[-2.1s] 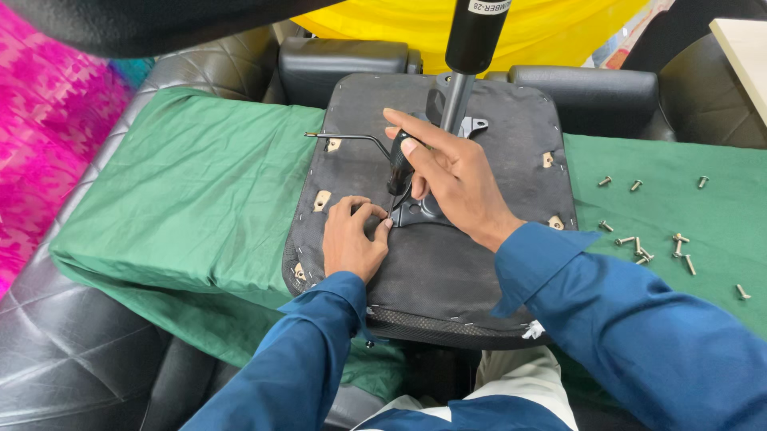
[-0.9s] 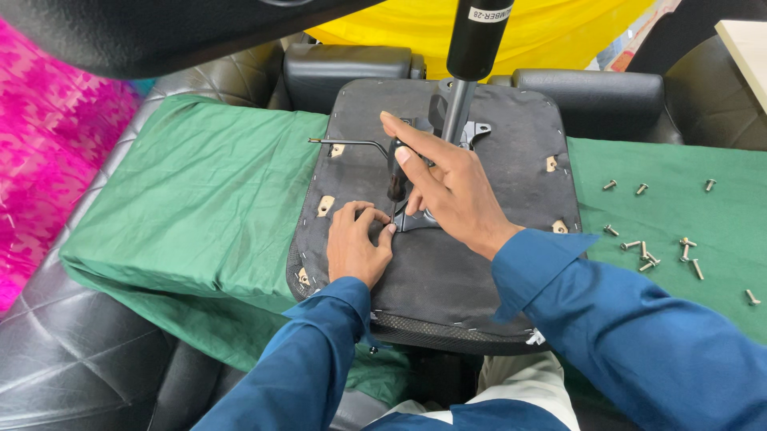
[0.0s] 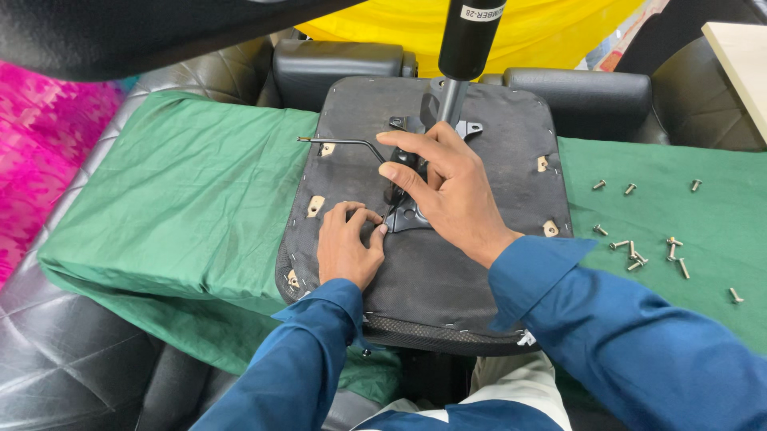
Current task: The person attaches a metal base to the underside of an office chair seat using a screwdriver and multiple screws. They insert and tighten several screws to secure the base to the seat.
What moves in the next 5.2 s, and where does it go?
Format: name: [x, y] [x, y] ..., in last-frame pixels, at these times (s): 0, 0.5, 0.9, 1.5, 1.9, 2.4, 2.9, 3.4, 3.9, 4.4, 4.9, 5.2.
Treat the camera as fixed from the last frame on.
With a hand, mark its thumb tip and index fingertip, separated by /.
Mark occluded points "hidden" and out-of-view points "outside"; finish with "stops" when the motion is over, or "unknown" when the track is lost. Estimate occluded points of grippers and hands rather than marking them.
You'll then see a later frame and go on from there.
right hand: [384, 170]/[380, 136] [393, 169]/[379, 137] [406, 157]/[393, 118] [389, 159]/[376, 120] [385, 150]/[377, 118] [380, 156]/[377, 137] [402, 158]/[389, 125] [405, 147]/[388, 111] [397, 144]/[386, 119] [398, 154]/[394, 129] [393, 152]/[390, 128] [410, 149]/[397, 113]

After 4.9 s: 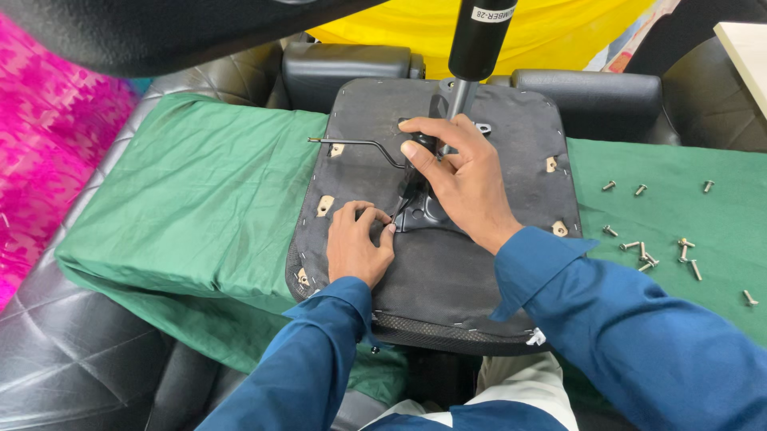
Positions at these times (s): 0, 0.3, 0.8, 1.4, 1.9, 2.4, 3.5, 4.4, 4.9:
black-handled screwdriver: [412, 180] [413, 182] [418, 181] [415, 186] [469, 180] [554, 180] [524, 216] stops
right hand: [405, 149]/[401, 126] [422, 147]/[409, 110] [430, 144]/[419, 123] [409, 162]/[412, 136] [484, 157]/[496, 136] [540, 192]/[564, 180] [624, 246]/[631, 233] [610, 260]/[617, 250] [606, 263]/[627, 249]

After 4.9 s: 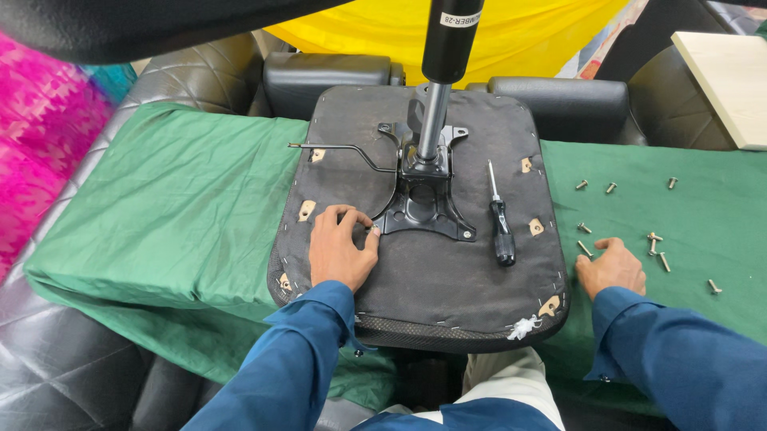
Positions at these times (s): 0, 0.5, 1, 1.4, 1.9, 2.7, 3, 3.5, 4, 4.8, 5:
silver screw: [584, 248] [587, 231] [520, 207] [489, 226] [488, 219] [512, 175] [504, 164] [500, 159] [502, 139] [464, 116] [460, 121]
left hand: [375, 232]/[367, 227] [373, 234]/[365, 227] [416, 220]/[406, 206] [459, 230]/[462, 221] [457, 226]/[457, 218] [424, 222]/[387, 182] [424, 223]/[391, 183] [429, 226]/[392, 193] [433, 221]/[394, 189] [428, 200]/[391, 185] [427, 201]/[390, 184]
right hand: [582, 259]/[600, 244] [587, 228]/[593, 231] [516, 208]/[511, 200] [477, 218]/[468, 216] [472, 219]/[466, 215] [510, 174]/[506, 171] [508, 164]/[503, 160] [505, 161]/[500, 157] [504, 144]/[503, 138] [474, 127]/[479, 118] [470, 128]/[474, 118]

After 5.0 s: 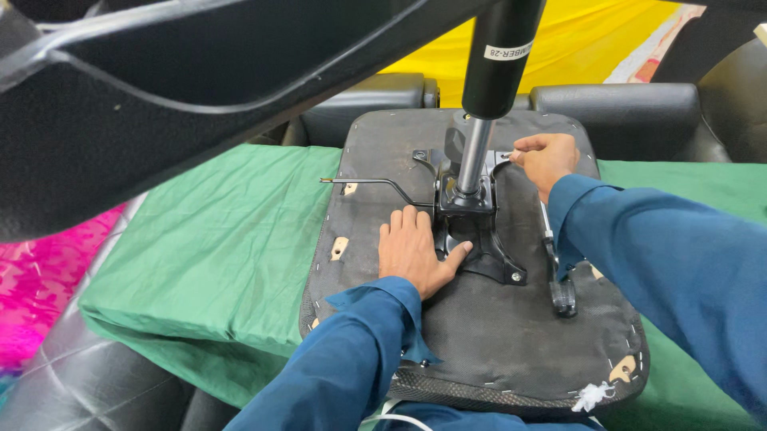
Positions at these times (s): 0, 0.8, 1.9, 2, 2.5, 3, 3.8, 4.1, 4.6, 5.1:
black-handled screwdriver: [552, 254] [552, 254] [552, 254] [552, 254] [552, 254] [552, 254] [552, 254] [552, 254] [557, 237] [573, 160]
right hand: [514, 156]/[519, 145] [510, 152]/[516, 150] [504, 164]/[507, 150] [503, 163]/[507, 152] [505, 155]/[504, 151] [514, 154]/[511, 147] [543, 155]/[539, 151] [543, 216]/[554, 200] [554, 264]/[570, 229] [572, 137]/[606, 106]

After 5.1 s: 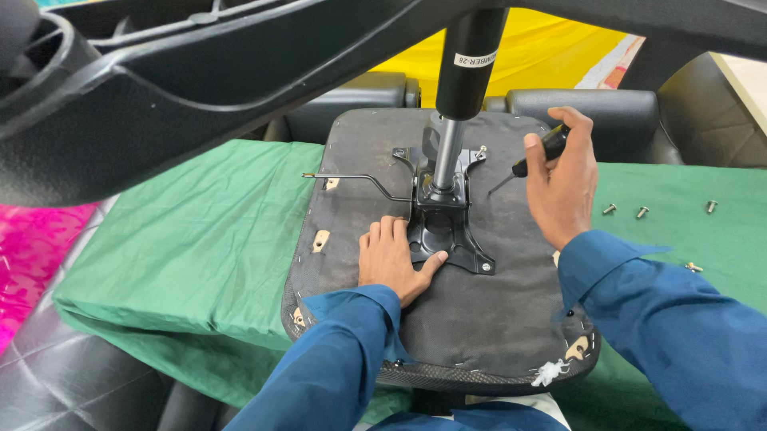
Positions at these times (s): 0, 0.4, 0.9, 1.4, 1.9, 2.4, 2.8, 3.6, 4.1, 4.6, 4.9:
black-handled screwdriver: [532, 159] [542, 132] [540, 119] [528, 114] [508, 98] [506, 94] [504, 92] [503, 92] [509, 96] [503, 96] [501, 95]
right hand: [529, 138]/[556, 109] [543, 116]/[583, 102] [536, 108]/[574, 89] [525, 104]/[558, 82] [507, 75]/[516, 44] [498, 65]/[517, 48] [500, 66]/[511, 39] [501, 65]/[513, 32] [509, 63]/[516, 39] [501, 66]/[505, 45] [505, 61]/[507, 27]

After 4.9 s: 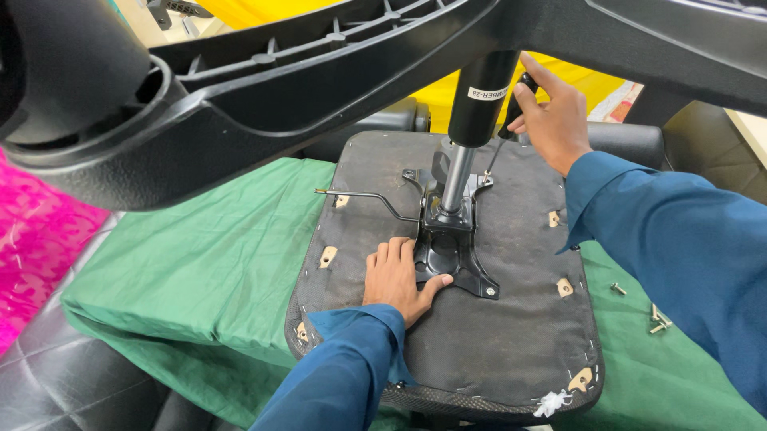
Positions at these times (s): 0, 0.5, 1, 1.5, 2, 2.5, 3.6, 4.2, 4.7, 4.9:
right hand: [517, 89]/[519, 57] [522, 87]/[522, 56] [512, 93]/[514, 65] [516, 89]/[516, 60] [524, 89]/[523, 67] [512, 97]/[521, 67] [507, 95]/[517, 75] [511, 94]/[519, 73] [511, 93]/[516, 72] [528, 94]/[529, 60]

